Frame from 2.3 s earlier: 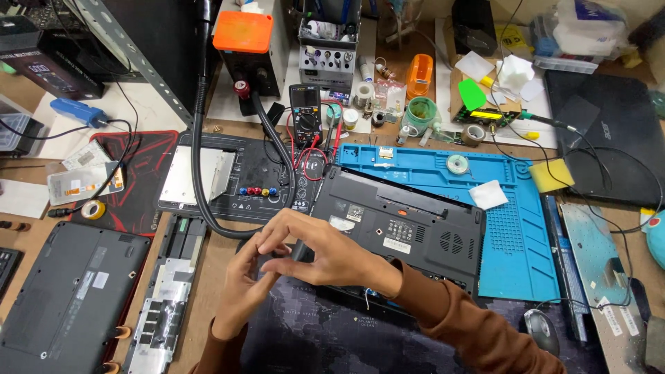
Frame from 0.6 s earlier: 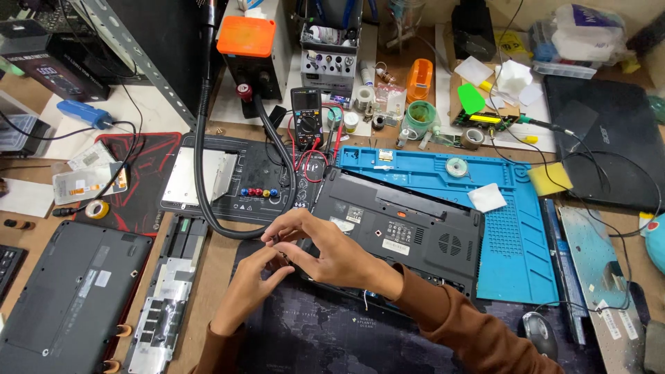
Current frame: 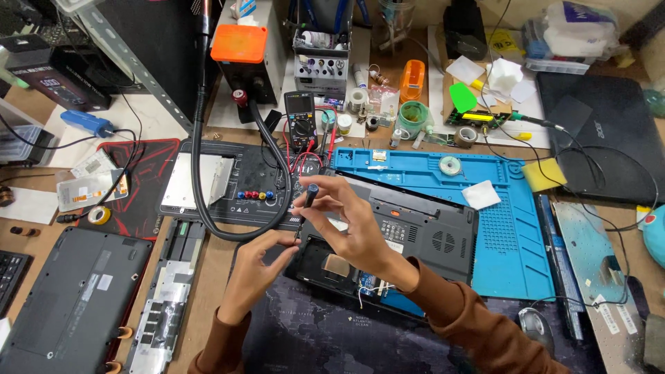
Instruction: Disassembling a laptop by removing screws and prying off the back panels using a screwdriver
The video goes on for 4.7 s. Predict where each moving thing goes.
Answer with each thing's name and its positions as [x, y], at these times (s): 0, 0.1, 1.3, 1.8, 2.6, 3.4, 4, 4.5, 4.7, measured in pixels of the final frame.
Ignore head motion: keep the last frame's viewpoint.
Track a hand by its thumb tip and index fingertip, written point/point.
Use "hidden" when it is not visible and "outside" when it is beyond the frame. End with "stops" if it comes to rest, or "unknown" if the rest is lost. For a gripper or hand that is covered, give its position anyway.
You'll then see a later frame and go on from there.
dark blue precision screwdriver: [306, 208] [324, 202] [394, 200] stops
left hand: [297, 249]/[300, 244] [305, 244]/[308, 239] [339, 158]/[341, 152] [341, 159]/[343, 157] [332, 162]/[336, 163] [338, 164]/[339, 165] [337, 160]/[336, 161] [345, 160]/[343, 160] [349, 157]/[348, 158]
right hand: [303, 215]/[301, 183] [319, 209]/[317, 183] [400, 205]/[389, 197] stops

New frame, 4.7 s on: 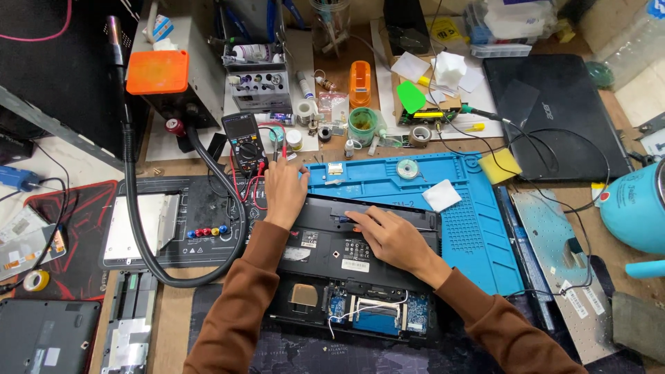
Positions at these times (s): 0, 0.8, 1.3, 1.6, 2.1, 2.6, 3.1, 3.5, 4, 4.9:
dark blue precision screwdriver: [354, 220] [367, 224] [454, 227] [504, 257] [483, 302] [486, 339] [499, 283] [495, 209] [484, 198] [483, 182]
left hand: [305, 175]/[303, 176] [341, 200]/[340, 198] [387, 224]/[389, 216] [412, 251]/[417, 238] [430, 283]/[439, 268] [427, 288]/[436, 278] [368, 262]/[376, 248] [366, 258]/[375, 244] [367, 257]/[376, 243] [472, 199]/[482, 195]
right hand: [360, 225]/[348, 218] [373, 229]/[360, 220] [448, 232]/[443, 214] [506, 253]/[545, 233] [465, 305]/[499, 298] [467, 339]/[495, 333] [488, 280]/[527, 278] [498, 202]/[527, 196] [472, 195]/[506, 186] [483, 180]/[493, 171]

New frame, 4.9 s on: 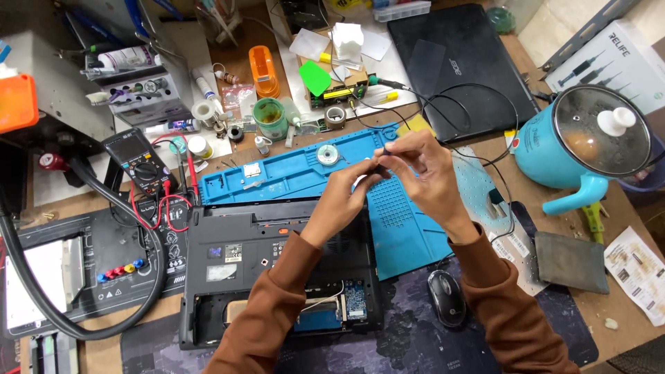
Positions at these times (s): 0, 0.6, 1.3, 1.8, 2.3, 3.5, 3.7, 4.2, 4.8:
dark blue precision screwdriver: [380, 159] [375, 163] [376, 164] [376, 165] [379, 167] [376, 164] [375, 170] [378, 168] [371, 172]
left hand: [382, 176]/[390, 170] [373, 178]/[384, 173] [382, 178]/[378, 174] [382, 179]/[377, 175] [385, 182]/[376, 176] [378, 177]/[376, 175] [386, 183]/[379, 174] [383, 182]/[381, 170] [369, 209]/[360, 181]
right hand: [380, 157]/[387, 146] [375, 162]/[383, 154] [377, 168]/[383, 157] [374, 173]/[385, 158] [380, 170]/[389, 159] [375, 166]/[383, 150] [381, 163]/[390, 149] [386, 160]/[391, 147] [376, 170]/[378, 145]

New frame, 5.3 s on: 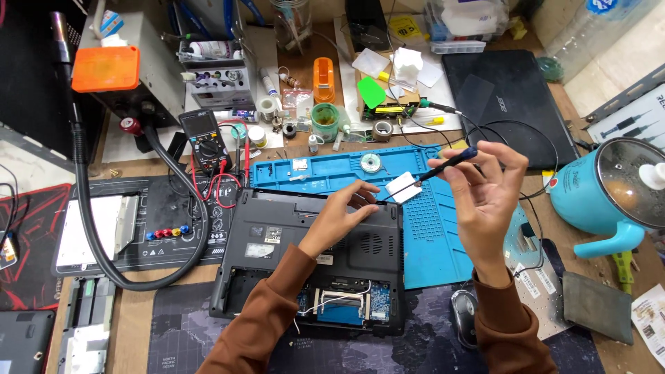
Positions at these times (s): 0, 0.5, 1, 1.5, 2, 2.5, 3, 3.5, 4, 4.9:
black laptop with open underside bay: [312, 258] [312, 258] [312, 258] [312, 258] [315, 259] [316, 260] [317, 259] [314, 249] [309, 230] [303, 230]
dark blue precision screwdriver: [431, 172] [402, 175] [382, 176] [389, 177] [406, 214] [407, 225] [415, 226] [427, 209] [416, 183] [419, 191]
left hand: [378, 210]/[379, 191] [347, 207]/[350, 204] [262, 167]/[266, 169] [270, 172]/[272, 162] [244, 217]/[234, 211] [245, 219]/[236, 224] [236, 220]/[233, 224] [221, 219]/[205, 203] [199, 220]/[192, 203] [169, 235]/[174, 236]
right hand: [450, 168]/[484, 143] [425, 168]/[461, 145] [402, 172]/[429, 155] [402, 176]/[431, 153] [401, 220]/[400, 206] [396, 232]/[407, 216] [396, 227]/[411, 214] [398, 211]/[410, 197] [400, 180]/[401, 172] [408, 185]/[406, 178]

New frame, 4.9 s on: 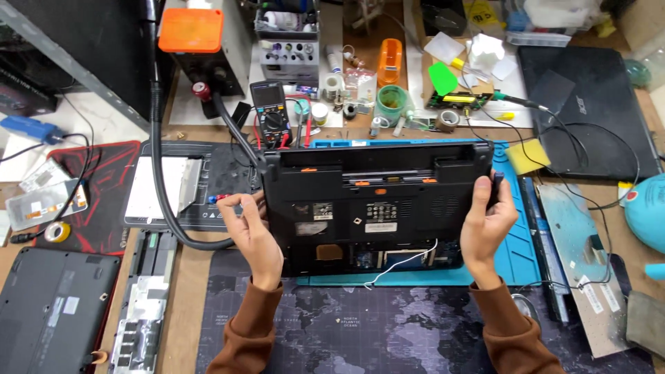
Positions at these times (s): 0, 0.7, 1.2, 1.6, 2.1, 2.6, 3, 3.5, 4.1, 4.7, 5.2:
black laptop with open underside bay: [372, 212] [368, 212] [373, 212] [374, 212] [371, 202] [371, 196] [374, 196] [371, 203] [391, 214] [391, 226] [387, 220]
dark blue precision screwdriver: [496, 187] [494, 187] [489, 174] [489, 167] [495, 164] [490, 157] [485, 156] [489, 155] [522, 158] [534, 180] [535, 180]
left hand: [243, 200]/[247, 201] [267, 202]/[278, 195] [276, 198]/[284, 207] [271, 195]/[278, 204] [252, 190]/[264, 199] [256, 186]/[268, 191] [267, 181]/[276, 183] [276, 189]/[277, 181] [292, 203]/[299, 201] [289, 234]/[296, 214] [279, 224]/[273, 198]
right hand: [485, 179]/[481, 172] [483, 175]/[477, 177] [481, 174]/[470, 176] [478, 167]/[471, 186] [471, 165]/[467, 147] [466, 157]/[461, 139] [465, 157]/[460, 142] [473, 160]/[469, 148] [507, 158]/[499, 159] [512, 181]/[504, 164] [510, 184]/[505, 161]

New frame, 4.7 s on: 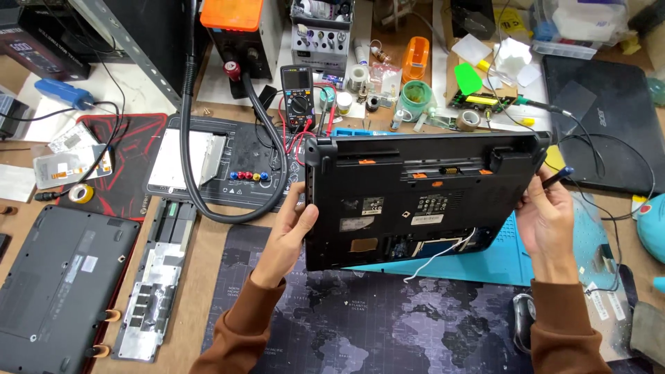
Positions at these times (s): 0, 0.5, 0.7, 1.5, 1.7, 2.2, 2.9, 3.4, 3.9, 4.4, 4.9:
black laptop with open underside bay: [418, 203] [407, 201] [395, 199] [395, 204] [402, 208] [408, 225] [403, 228] [403, 232] stops
dark blue precision screwdriver: [554, 179] [555, 178] [556, 190] [559, 212] [562, 213] [534, 210] [520, 209] [507, 205] [501, 204] [495, 205] [493, 206]
left hand: [315, 206]/[322, 189] [300, 201]/[295, 177] [283, 179]/[286, 168] [281, 179]/[287, 166] [292, 180]/[299, 169] [313, 188]/[316, 179] [318, 192]/[318, 186] [328, 195]/[315, 196] [336, 194]/[315, 199] stops
right hand: [532, 178]/[525, 162] [530, 181]/[527, 159] [520, 189]/[524, 169] [527, 205]/[531, 184] [530, 197]/[532, 181] [513, 199]/[511, 203] [499, 202]/[497, 209] [491, 200]/[493, 214] [488, 199]/[488, 211] [482, 199]/[488, 207] [480, 201]/[489, 205]

